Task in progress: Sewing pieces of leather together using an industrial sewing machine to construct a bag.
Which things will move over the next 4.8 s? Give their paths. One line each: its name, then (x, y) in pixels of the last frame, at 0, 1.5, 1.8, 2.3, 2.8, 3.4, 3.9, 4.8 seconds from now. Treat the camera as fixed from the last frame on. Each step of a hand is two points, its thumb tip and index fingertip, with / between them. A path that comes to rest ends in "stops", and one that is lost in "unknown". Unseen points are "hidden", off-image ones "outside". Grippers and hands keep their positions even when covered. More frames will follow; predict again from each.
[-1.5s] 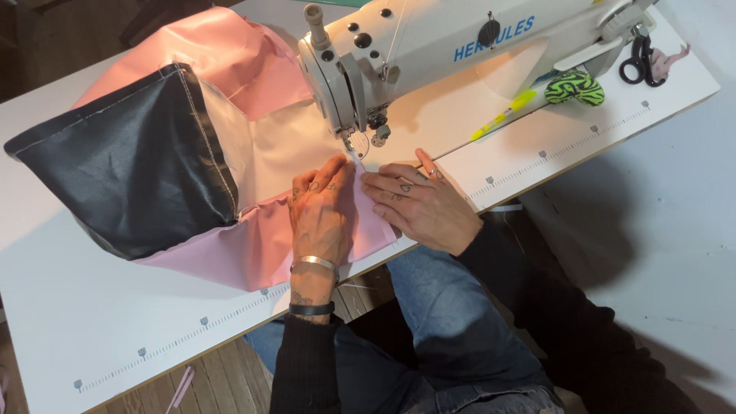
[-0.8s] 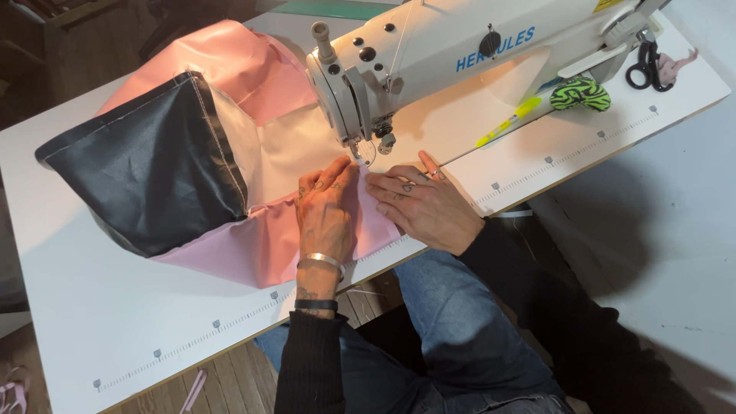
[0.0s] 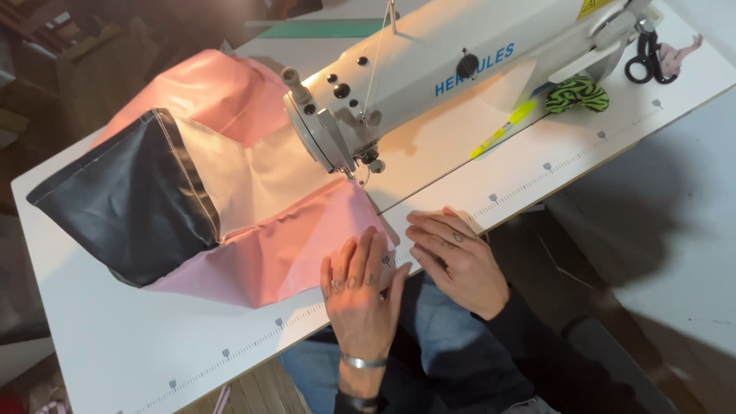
pink and black leather bag: (219, 190) (238, 189) (246, 197) (261, 289) (230, 310) (219, 311) (216, 304) (217, 303)
left hand: (399, 272)/(377, 241) (302, 214)/(303, 199) (282, 187)/(266, 167) (262, 193)/(243, 195) (346, 274)/(352, 236) (328, 261)/(344, 224) (326, 255)/(341, 221) (325, 250)/(339, 216)
right hand: (415, 250)/(409, 232) (373, 252)/(377, 248) (378, 284)/(372, 270) (414, 348)/(415, 352) (410, 352)/(415, 327) (390, 363)/(388, 334) (421, 349)/(414, 340) (422, 346)/(412, 332)

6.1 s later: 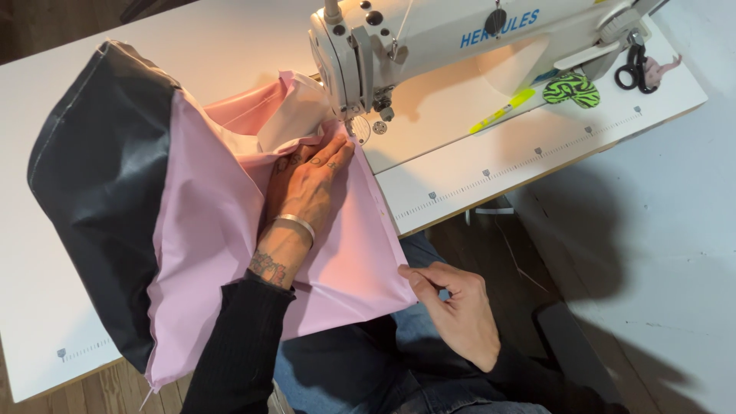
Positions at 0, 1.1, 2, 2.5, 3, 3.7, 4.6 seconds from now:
pink and black leather bag: (209, 213) (195, 174) (192, 155) (197, 155) (201, 140) (240, 193) (236, 226)
left hand: (324, 176)/(351, 145) (310, 144)/(330, 118) (317, 154)/(334, 122) (331, 212)/(352, 161) (308, 231)/(317, 200) (323, 234)/(333, 205) (340, 185)/(360, 163)
right hand: (414, 278)/(405, 266) (397, 232)/(388, 223) (388, 213)/(383, 207) (393, 228)/(389, 210) (386, 247)/(387, 196) (390, 272)/(378, 267) (398, 303)/(399, 296)

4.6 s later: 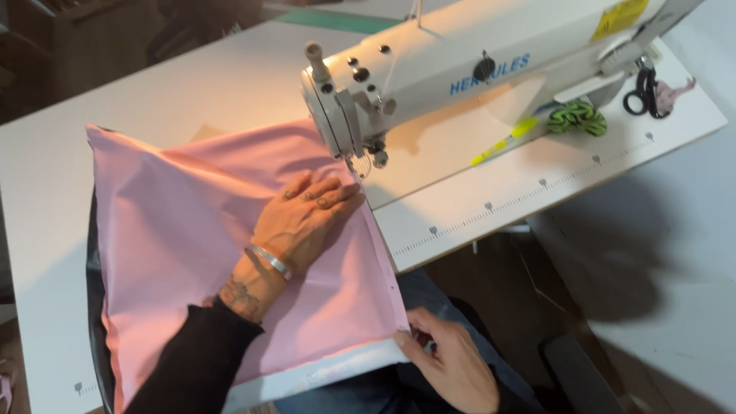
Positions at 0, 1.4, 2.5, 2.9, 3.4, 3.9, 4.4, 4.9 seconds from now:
pink and black leather bag: (236, 259) (227, 263) (220, 244) (218, 245) (222, 244) (223, 241) (225, 246) (208, 239)
left hand: (336, 215)/(356, 192) (327, 200)/(344, 180) (325, 181)/(333, 161) (327, 179)/(330, 163) (324, 182)/(323, 170) (324, 183)/(325, 166) (328, 181)/(330, 163) (326, 177)/(328, 158)
right hand: (398, 331)/(400, 323) (409, 335)/(399, 315) (403, 311)/(394, 293) (389, 228)/(387, 218) (353, 180)/(342, 175) (360, 192)/(362, 168) (390, 199)/(392, 179) (383, 188)/(387, 185)

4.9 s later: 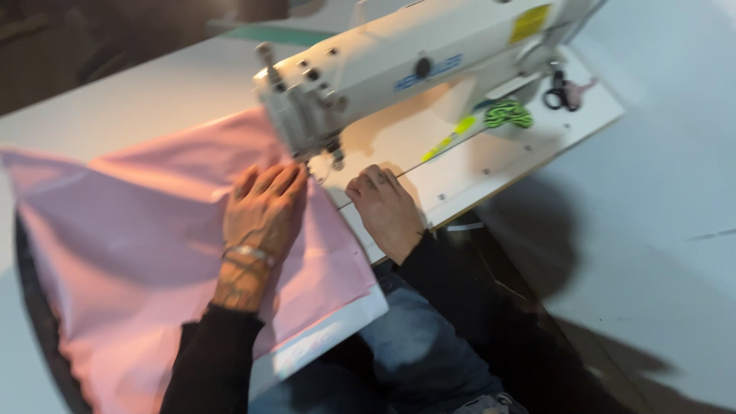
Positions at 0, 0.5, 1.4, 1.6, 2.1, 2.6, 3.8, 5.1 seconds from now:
pink and black leather bag: (190, 259) (207, 247) (196, 266) (195, 265) (202, 272) (202, 270) (181, 208) (180, 200)
left hand: (305, 188)/(306, 170) (311, 186)/(311, 170) (307, 189)/(310, 172) (312, 192)/(309, 171) (315, 193)/(311, 169) (314, 191)/(314, 167) (294, 150)/(300, 140) (321, 239)/(338, 197)
right hand: (361, 196)/(364, 193) (528, 117)/(532, 117) (356, 299)/(353, 261) (355, 295)/(352, 260) (366, 290)/(362, 255) (365, 293)/(363, 255) (328, 258)/(338, 217) (356, 283)/(358, 244)

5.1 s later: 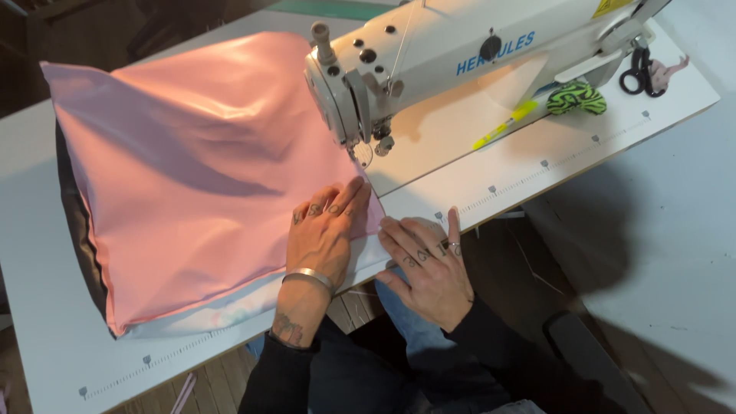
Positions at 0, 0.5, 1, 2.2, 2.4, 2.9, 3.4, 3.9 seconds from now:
pink and black leather bag: (207, 184) (208, 187) (205, 178) (226, 141) (234, 139) (244, 164) (244, 163) (233, 135)
left hand: (345, 229)/(364, 186) (349, 232)/(363, 194) (348, 216)/(359, 186) (269, 189)/(248, 194) (276, 189)/(255, 193) (285, 240)/(272, 233) (260, 272)/(267, 256) (306, 253)/(302, 195)
right hand: (379, 275)/(384, 236) (374, 276)/(383, 235) (369, 270)/(381, 225) (386, 205)/(389, 175) (376, 187)/(381, 178) (379, 196)/(379, 181) (385, 225)/(370, 215) (381, 214)/(368, 186)

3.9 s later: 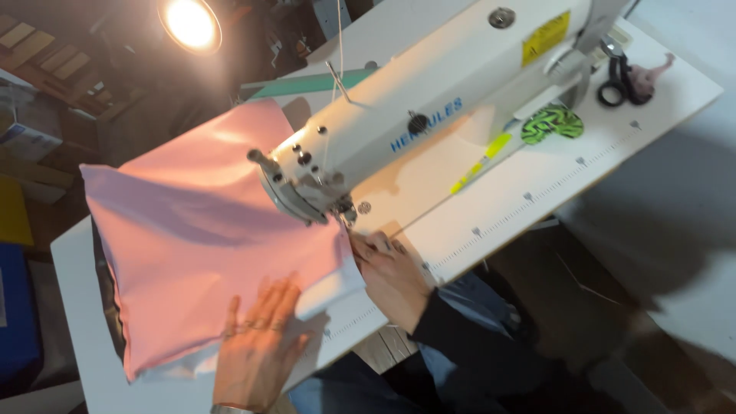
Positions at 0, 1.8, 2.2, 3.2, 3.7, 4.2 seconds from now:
pink and black leather bag: (213, 241) (223, 270) (208, 257) (194, 261) (201, 262) (197, 275)
left hand: (298, 333)/(283, 282) (296, 339)/(296, 308) (306, 325)/(306, 292) (316, 331)/(312, 293) (317, 333)/(313, 296) (288, 342)/(299, 301)
right hand: (367, 281)/(351, 255) outside outside unknown

